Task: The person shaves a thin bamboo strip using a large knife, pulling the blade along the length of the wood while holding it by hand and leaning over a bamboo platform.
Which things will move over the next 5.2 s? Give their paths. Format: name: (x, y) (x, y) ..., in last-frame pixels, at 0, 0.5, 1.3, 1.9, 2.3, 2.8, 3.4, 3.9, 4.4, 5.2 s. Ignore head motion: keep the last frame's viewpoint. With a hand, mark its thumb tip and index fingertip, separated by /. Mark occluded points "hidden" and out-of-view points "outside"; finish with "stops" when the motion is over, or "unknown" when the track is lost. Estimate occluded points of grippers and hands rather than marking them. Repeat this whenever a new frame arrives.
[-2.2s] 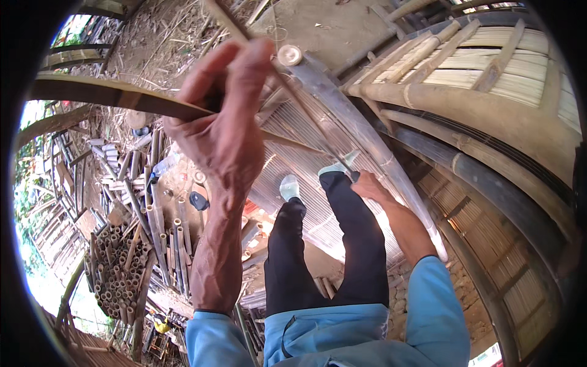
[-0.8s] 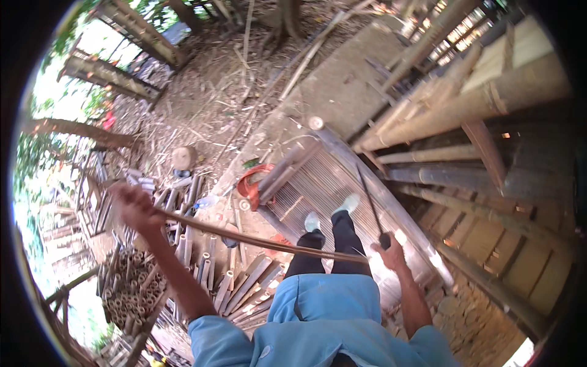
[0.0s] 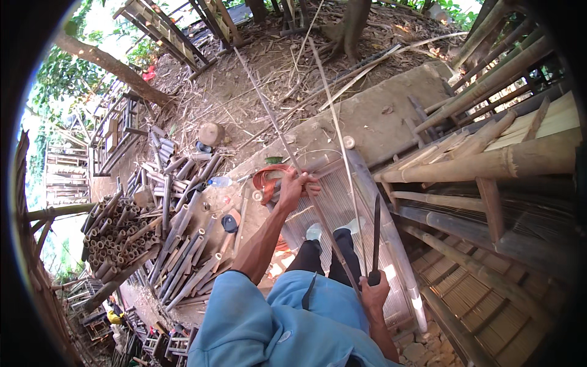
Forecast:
large knife with black handle: (376, 243) (399, 230) (350, 204) (352, 211) (340, 203) (290, 255) (282, 214) (282, 167) (280, 143) (297, 68)
long thin bamboo strip: (341, 142) (384, 146) (215, 156) (156, 229) (265, 233) (289, 224) (266, 211) (257, 165) (266, 144) (276, 165)
long thin bamboo strip: (293, 161) (282, 141) (285, 157) stops
left hand: (306, 173)/(307, 172) (282, 118)/(275, 125) (143, 83)/(154, 79) (145, 191)/(152, 191) (258, 260)/(269, 258) (289, 267)/(298, 263) (272, 268)/(283, 266) (266, 268)/(273, 265) (281, 268)/(286, 267) (272, 314)/(277, 310)
right hand: (361, 279)/(371, 275) (389, 269)/(401, 262) (351, 246)/(364, 235) (356, 235)/(365, 232) (347, 224)/(358, 223) (301, 264)/(327, 251) (293, 239)/(324, 226) (286, 186)/(318, 176) (289, 175)/(313, 160) (310, 73)/(337, 81)

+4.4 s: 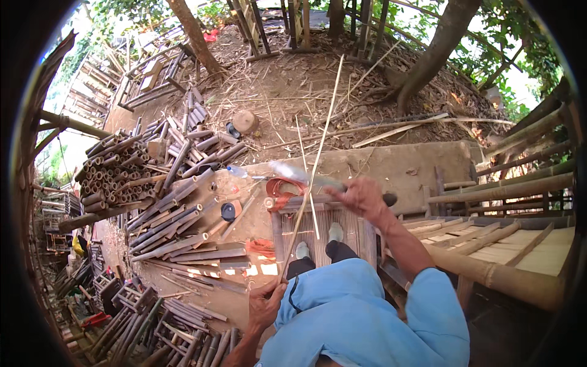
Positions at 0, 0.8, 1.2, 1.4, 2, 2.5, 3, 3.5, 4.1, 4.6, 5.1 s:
large knife with black handle: (323, 183) (362, 120) (309, 195) (298, 230) (333, 165) (309, 197) (366, 131) (312, 176) (301, 210) (309, 206) (337, 146)
long thin bamboo strip: (312, 179) (309, 196) (295, 179) (301, 182) (307, 187) (307, 189) (340, 205) (300, 206) (299, 214) (306, 230) (312, 245)
left hand: (283, 286)/(287, 286) (256, 318)/(261, 316) (295, 243)/(299, 233) (298, 233)/(304, 234) (292, 260)/(302, 252) (292, 274)/(300, 270) (287, 328)/(291, 320) (292, 246)/(304, 240) (291, 266)/(298, 252) (289, 306)/(297, 293) (282, 331)/(291, 320)
right hand: (320, 215)/(342, 208) (371, 132)/(388, 145) (323, 204)/(342, 206) (309, 236)/(332, 228) (338, 174)/(355, 183) (319, 202)/(337, 200) (365, 135)/(360, 151) (307, 176)/(313, 188) (314, 213)/(333, 211) (322, 202)/(338, 202) (351, 158)/(367, 171)

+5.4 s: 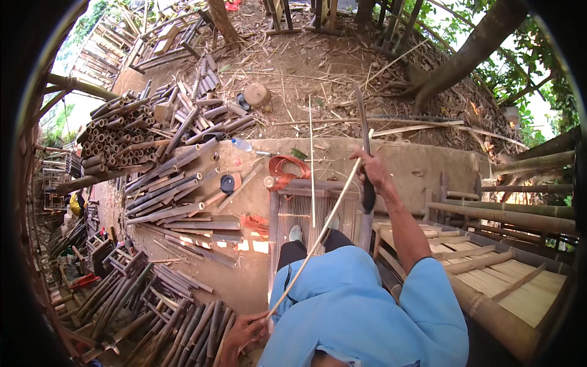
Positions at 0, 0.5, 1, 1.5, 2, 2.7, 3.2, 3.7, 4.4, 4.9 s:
large knife with black handle: (366, 142) (326, 162) (315, 181) (344, 166) (303, 218) (370, 146) (348, 169) (328, 149) (316, 147) (291, 220)
long thin bamboo strip: (316, 243) (293, 227) (293, 236) (294, 247) (289, 249) (289, 244) (130, 251) (283, 192) (294, 196) (288, 200)
left hand: (265, 319)/(273, 313) (289, 257)/(294, 246) (288, 264)/(296, 260) (284, 287)/(290, 281) (280, 278)/(292, 272) (263, 296)/(269, 290) (104, 280)/(108, 277) (210, 301)/(212, 299) (266, 276)/(263, 267) (285, 257)/(292, 250)
right hand: (360, 145)/(358, 164) (328, 172)/(339, 181) (321, 198)/(336, 203) (344, 169)/(353, 180) (315, 223)/(337, 219) (372, 145)/(378, 164) (337, 164)/(339, 178) (312, 155)/(307, 166) (302, 165)/(303, 177) (301, 233)/(319, 223)

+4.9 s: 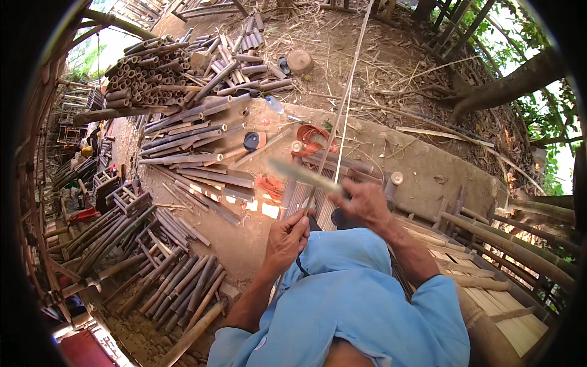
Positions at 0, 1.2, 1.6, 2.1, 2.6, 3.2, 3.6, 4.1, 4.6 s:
large knife with black handle: (321, 182) (397, 101) (312, 215) (374, 137) (370, 135) (324, 172) (331, 167) (339, 164) (338, 175)
long thin bamboo strip: (323, 161) (341, 179) (325, 155) (334, 163) (340, 186) (322, 174) (314, 184) (315, 197) (317, 198)
left hand: (306, 218)/(314, 213) (284, 263)/(289, 257) (303, 221)/(312, 216) (293, 251)/(302, 249) (304, 248)/(312, 241) (303, 211)/(313, 197) (304, 221)/(309, 207) (303, 235)/(311, 232) (295, 246)/(304, 248)
right hand: (329, 197)/(347, 193) (395, 130)/(398, 144) (323, 218)/(347, 210) (380, 149)/(394, 164) (355, 141)/(355, 154) (334, 185)/(354, 186) (333, 187)/(355, 188) (344, 178)/(364, 183) (346, 178)/(362, 184)

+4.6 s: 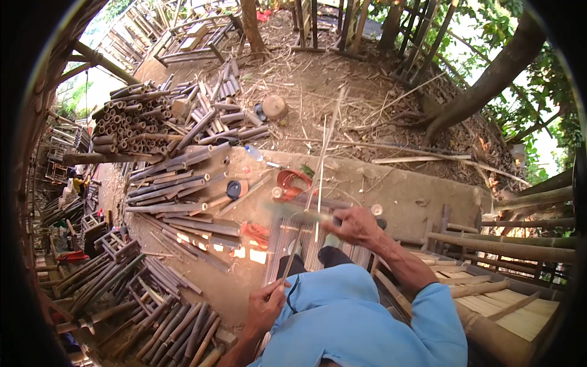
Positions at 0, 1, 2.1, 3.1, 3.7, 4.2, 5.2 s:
large knife with black handle: (316, 217) (348, 174) (399, 145) (312, 217) (371, 157) (333, 180) (385, 166)
long thin bamboo strip: (298, 240) (297, 231) (316, 248) (289, 229) (314, 242) (304, 238) (307, 271)
left hand: (282, 286)/(291, 287) (283, 290)/(291, 285) (270, 333)/(274, 334) (286, 276)/(293, 272) (275, 322)/(281, 319) (280, 297)/(290, 288) (268, 328)/(276, 324)
right hand: (324, 220)/(340, 222) (349, 179)/(359, 188) (394, 141)/(401, 160) (315, 239)/(337, 232) (374, 167)/(388, 179) (338, 190)/(352, 202) (391, 145)/(367, 157)

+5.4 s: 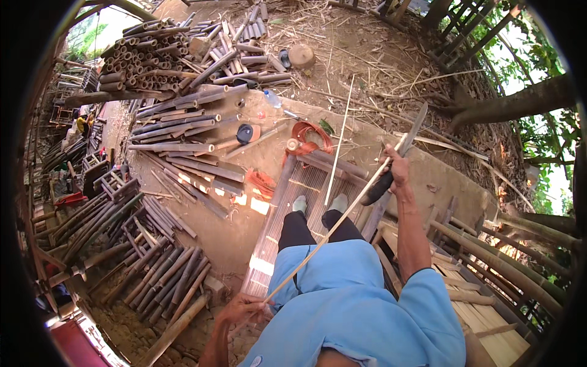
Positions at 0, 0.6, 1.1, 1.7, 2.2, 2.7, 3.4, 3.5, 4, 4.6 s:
large knife with black handle: (402, 154) (317, 158) (312, 130) (296, 139) (303, 133) (332, 124) (364, 100) (365, 97) (315, 157) (316, 226)
long thin bamboo strip: (316, 248) (274, 179) (283, 171) (288, 171) (287, 171) (282, 169) (267, 175) (261, 179) (248, 160) (273, 179)
left hand: (265, 300)/(273, 301) (276, 178)/(277, 179) (284, 168)/(285, 170) (290, 169)/(289, 170) (288, 171)/(288, 170) (283, 169)/(283, 170) (273, 170)/(272, 166) (275, 168)/(274, 164) (293, 176)/(294, 167) (301, 208)/(299, 209)
right hand: (389, 144)/(383, 151) (316, 161)/(320, 151) (320, 141)/(319, 130) (312, 143)/(313, 138) (316, 138)/(316, 134) (335, 140)/(344, 136) (359, 113)/(368, 114) (361, 111)/(370, 114) (321, 182)/(331, 175) (297, 247)/(309, 250)

